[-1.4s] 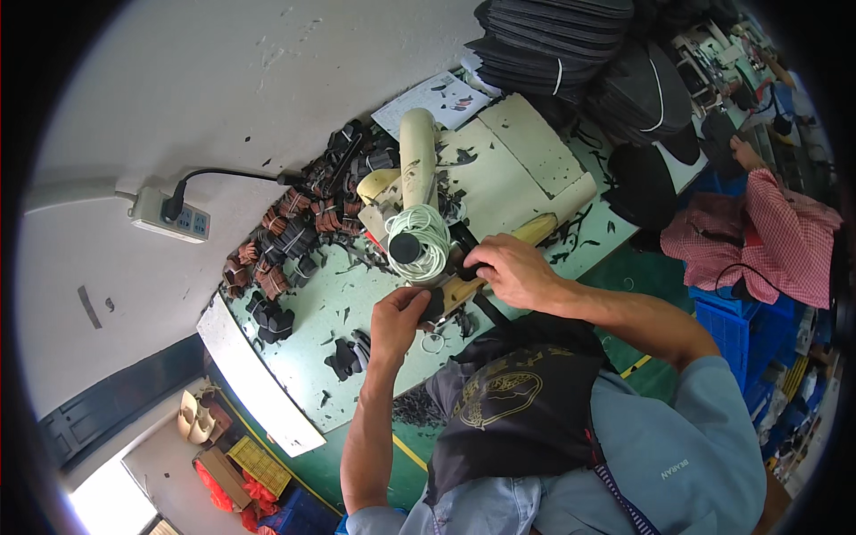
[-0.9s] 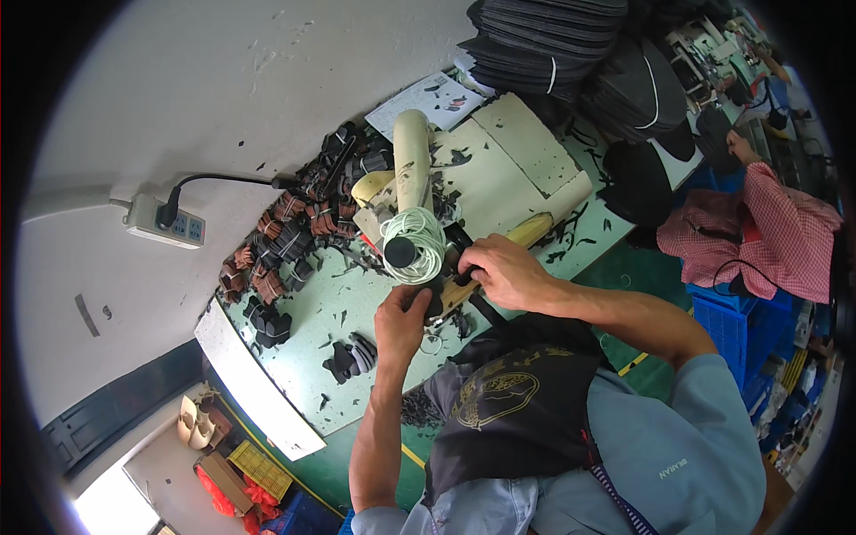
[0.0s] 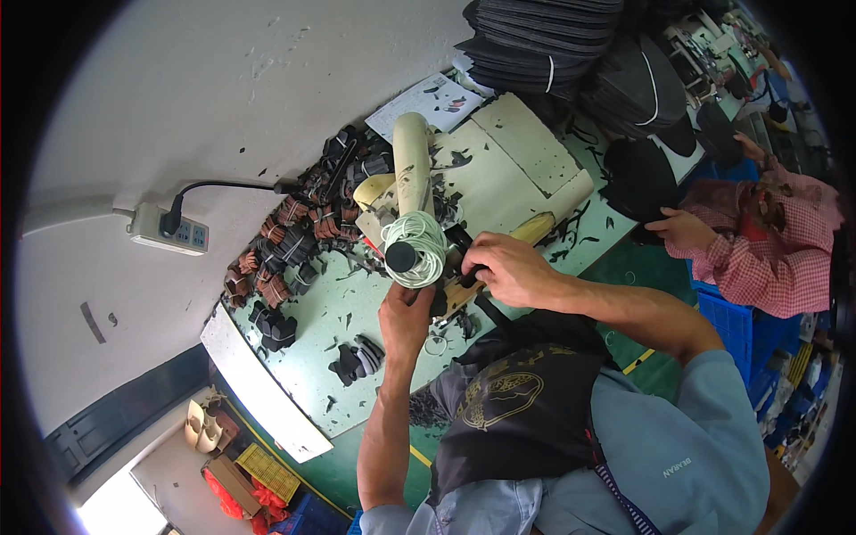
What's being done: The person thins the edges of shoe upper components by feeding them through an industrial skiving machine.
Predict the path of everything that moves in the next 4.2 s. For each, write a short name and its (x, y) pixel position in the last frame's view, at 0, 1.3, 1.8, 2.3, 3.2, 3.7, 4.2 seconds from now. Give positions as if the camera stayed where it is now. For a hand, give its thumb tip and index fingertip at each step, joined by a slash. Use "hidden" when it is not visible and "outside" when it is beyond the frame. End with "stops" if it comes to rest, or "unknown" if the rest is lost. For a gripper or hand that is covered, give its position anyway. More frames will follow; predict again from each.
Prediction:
stack of black shoe upper pieces: (467, 277) (462, 266) (493, 195) (506, 183) stops
stack of dark grey shoe upper pieces: (369, 354) (369, 354) (369, 354) (369, 354) (381, 343) (401, 351) (414, 372)
left hand: (430, 283)/(422, 279) (426, 291)/(414, 281) (397, 351)/(388, 343) (376, 383)/(369, 378) (360, 364)/(334, 366) (384, 348)/(373, 347) (411, 375)/(407, 368)
right hand: (482, 273)/(470, 268) (488, 266)/(470, 256) (518, 203)/(504, 185) (424, 360)/(419, 347) (391, 345)/(390, 325) (404, 353)/(405, 338) (423, 375)/(410, 361)

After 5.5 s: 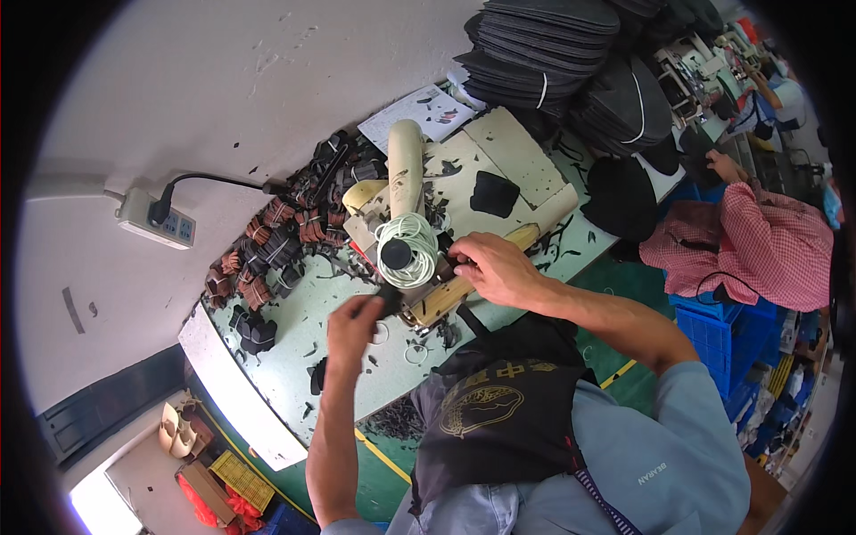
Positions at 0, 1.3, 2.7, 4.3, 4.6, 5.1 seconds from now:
stack of dark grey shoe upper pieces: (388, 300) (413, 302) (421, 297) (448, 310) (437, 313) (427, 298)
left hand: (378, 302)/(380, 302) (405, 300)/(403, 300) (413, 298)/(413, 299) (465, 331)/(434, 301) (431, 322)/(429, 299) (418, 287)/(416, 291)
right hand: (461, 268)/(459, 252) (460, 278)/(454, 274) (460, 271)/(451, 262) (453, 312)/(436, 300) (442, 335)/(434, 343) (454, 278)/(451, 259)

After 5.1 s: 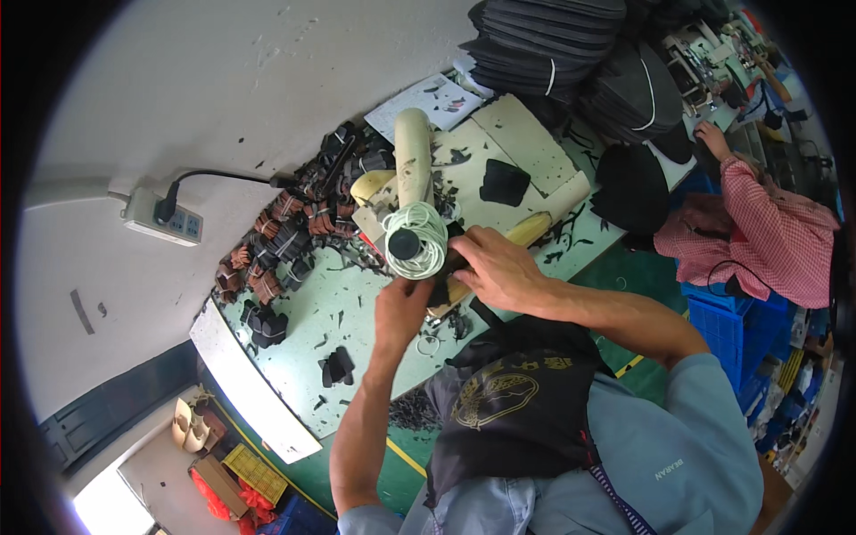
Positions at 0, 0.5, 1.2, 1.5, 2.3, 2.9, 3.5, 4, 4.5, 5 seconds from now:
stack of dark grey shoe upper pieces: (437, 288) (424, 300) (430, 290) (428, 293) (425, 293) (426, 296) (430, 292) (457, 265) (462, 265) (485, 201)
left hand: (428, 277)/(426, 281) (417, 298)/(418, 302) (432, 277)/(422, 280) (423, 292)/(424, 289) (422, 292)/(418, 292) (421, 294)/(418, 295) (425, 291)/(423, 292) (427, 287)/(420, 278) (424, 280)/(420, 276) (393, 321)/(389, 318)
right hand: (464, 267)/(461, 249) (483, 273)/(478, 273) (465, 269)/(459, 262) (474, 264)/(465, 254) (473, 271)/(464, 264) (475, 275)/(467, 266) (474, 276)/(465, 264) (475, 271)/(466, 262) (472, 271)/(462, 263) (498, 216)/(494, 197)

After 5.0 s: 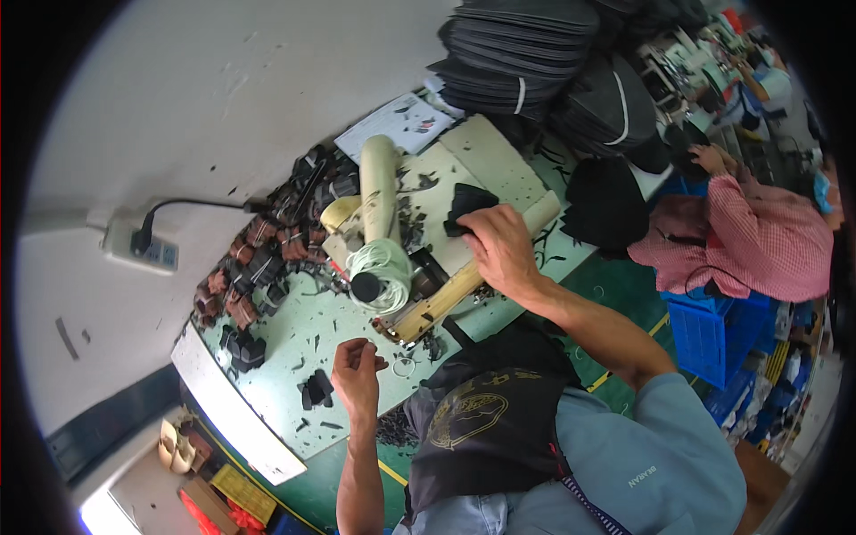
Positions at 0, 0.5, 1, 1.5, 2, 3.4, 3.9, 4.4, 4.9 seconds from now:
stack of black shoe upper pieces: (316, 391) (316, 391) (322, 386) (321, 392) (325, 392) (413, 416) (467, 385) (458, 394) (411, 342)
left hand: (370, 344)/(366, 341) (313, 402)/(307, 400) (327, 385)/(317, 381) (323, 387)/(316, 385) (328, 392)/(322, 384) (376, 391)/(370, 383) (452, 392)/(446, 373) (452, 403)/(449, 381) (408, 348)/(410, 333)
right hand: (471, 238)/(466, 220) (384, 384)/(379, 376) (340, 372)/(321, 358) (344, 370)/(337, 367) (345, 378)/(338, 369) (426, 419)/(406, 409) (472, 391)/(459, 373) (462, 395)/(441, 381) (418, 335)/(422, 324)

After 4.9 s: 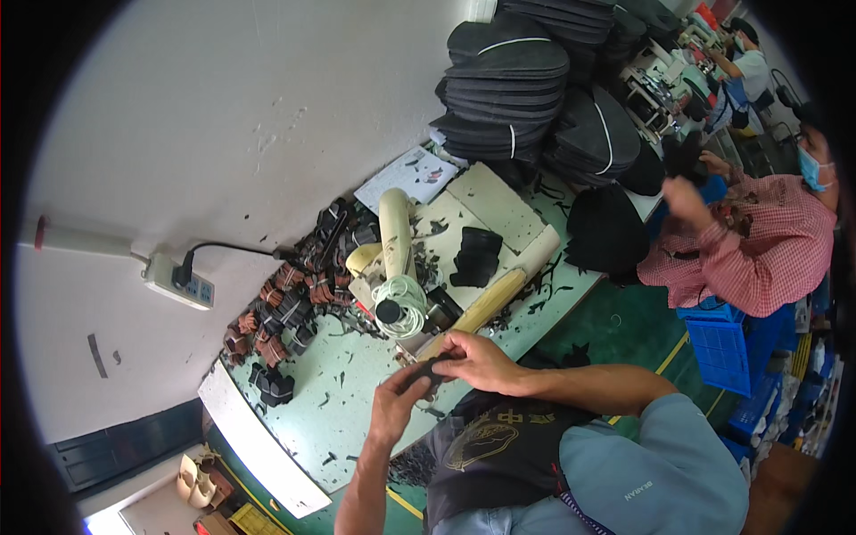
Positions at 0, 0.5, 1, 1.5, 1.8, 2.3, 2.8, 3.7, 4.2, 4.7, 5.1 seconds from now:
stack of black shoe upper pieces: (428, 372) (416, 355) (423, 352) (422, 353) (417, 352) (423, 345) (424, 344) (422, 345) (446, 326) (452, 324) (453, 352)
left hand: (427, 380)/(428, 366) (408, 356)/(411, 361) (413, 352)/(419, 345) (413, 352)/(416, 350) (410, 351)/(409, 355) (417, 346)/(419, 348) (412, 348)/(414, 347) (416, 347)/(416, 345) (413, 347)/(413, 343) (415, 342)/(413, 335) (467, 377)/(436, 350)
right hand: (435, 367)/(439, 357) (455, 322)/(455, 310) (462, 321)/(455, 314) (457, 326)/(448, 319) (460, 321)/(454, 316) (455, 323)/(447, 318) (455, 323)/(446, 315) (454, 323)/(447, 315) (459, 326)/(452, 316) (458, 327)/(449, 317) (459, 351)/(445, 336)

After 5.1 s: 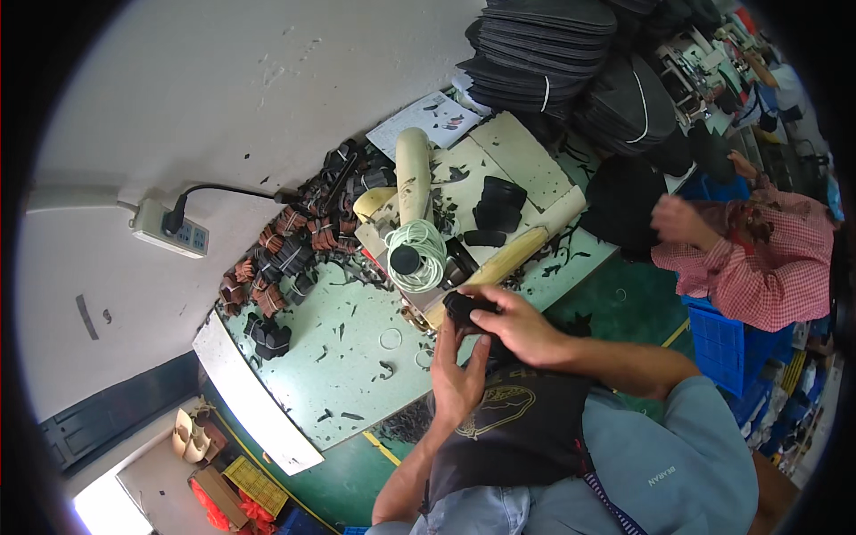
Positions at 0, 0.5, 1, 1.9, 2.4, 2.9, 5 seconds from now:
stack of black shoe upper pieces: (467, 310) (434, 319) (437, 307) (431, 312) (435, 306) (442, 303) (461, 284)
left hand: (479, 338)/(448, 307) (433, 324)/(434, 302) (433, 294)/(430, 298) (428, 303)/(426, 301) (433, 301)/(428, 292) (436, 297)/(427, 288) (428, 301)/(423, 293)
right hand: (474, 310)/(460, 293) (460, 340)/(455, 345) (467, 283)/(465, 265) (477, 279)/(470, 270) (471, 278)/(465, 272) (472, 282)/(464, 276) (477, 284)/(466, 276)

